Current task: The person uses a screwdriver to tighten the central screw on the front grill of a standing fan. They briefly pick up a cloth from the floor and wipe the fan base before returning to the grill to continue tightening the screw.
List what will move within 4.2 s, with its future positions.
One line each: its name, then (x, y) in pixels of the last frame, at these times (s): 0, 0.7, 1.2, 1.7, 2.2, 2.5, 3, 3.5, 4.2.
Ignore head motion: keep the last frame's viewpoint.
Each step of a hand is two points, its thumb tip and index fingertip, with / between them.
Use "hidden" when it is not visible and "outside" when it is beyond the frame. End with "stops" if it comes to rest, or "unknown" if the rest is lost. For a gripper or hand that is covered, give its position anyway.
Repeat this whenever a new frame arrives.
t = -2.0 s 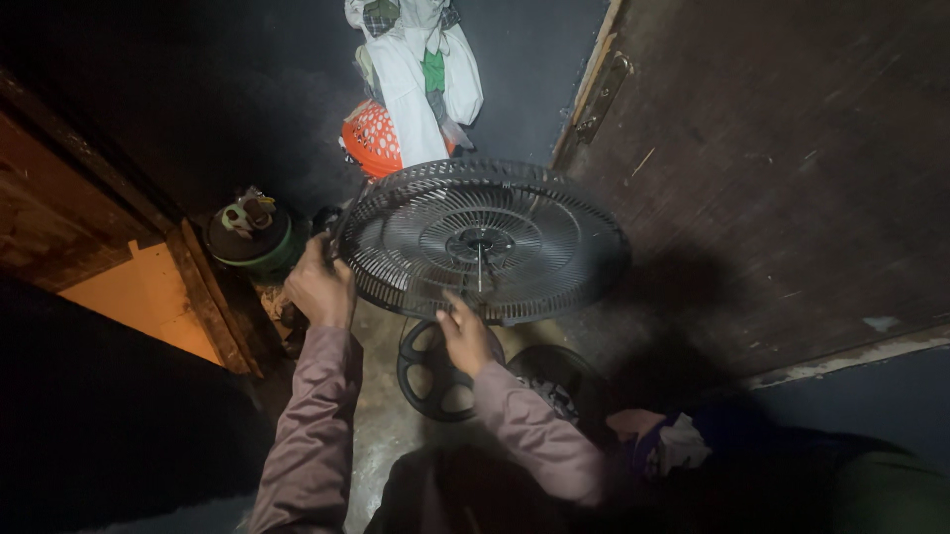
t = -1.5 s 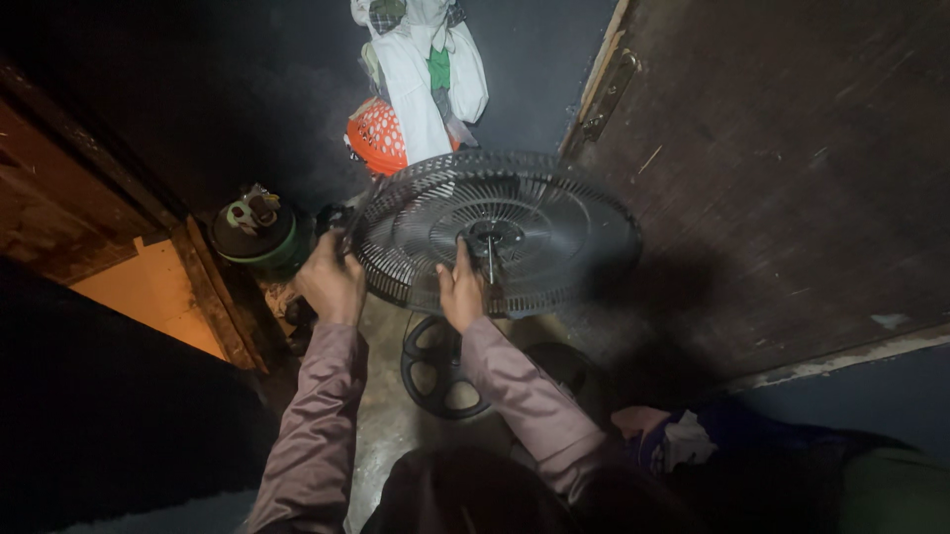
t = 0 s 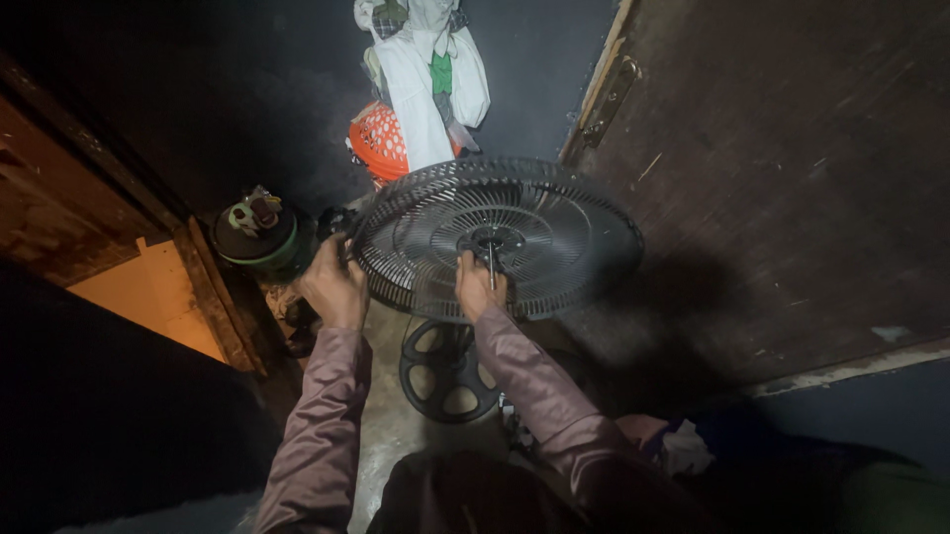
black-handled screwdriver: hidden hidden (430, 298) (434, 290) (419, 252) (427, 242) (421, 236) (416, 240) (413, 241)
black standing fan with grill: (493, 242) (488, 247) (483, 245) (483, 245) (475, 248) stops
left hand: (347, 256)/(343, 238) (399, 311)/(389, 305) (445, 309)/(441, 296) (449, 298)/(444, 292) (439, 259)/(434, 256) (443, 252)/(439, 247) (439, 245)/(429, 247) stops
right hand: (459, 263)/(466, 263) (459, 266)/(467, 267) (455, 297)/(451, 287) (455, 293)/(447, 282) (478, 273)/(466, 279) stops

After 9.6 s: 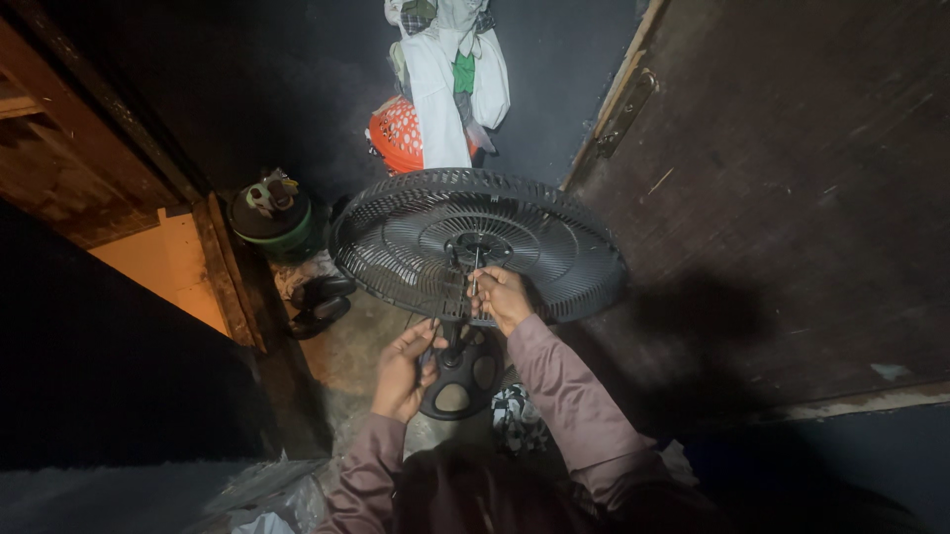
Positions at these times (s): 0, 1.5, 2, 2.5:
black-handled screwdriver: (433, 322) (430, 332) (428, 331) (415, 331)
left hand: (428, 335)/(439, 323) (417, 343)/(428, 331) (414, 343)/(421, 329) (409, 336)/(406, 325)

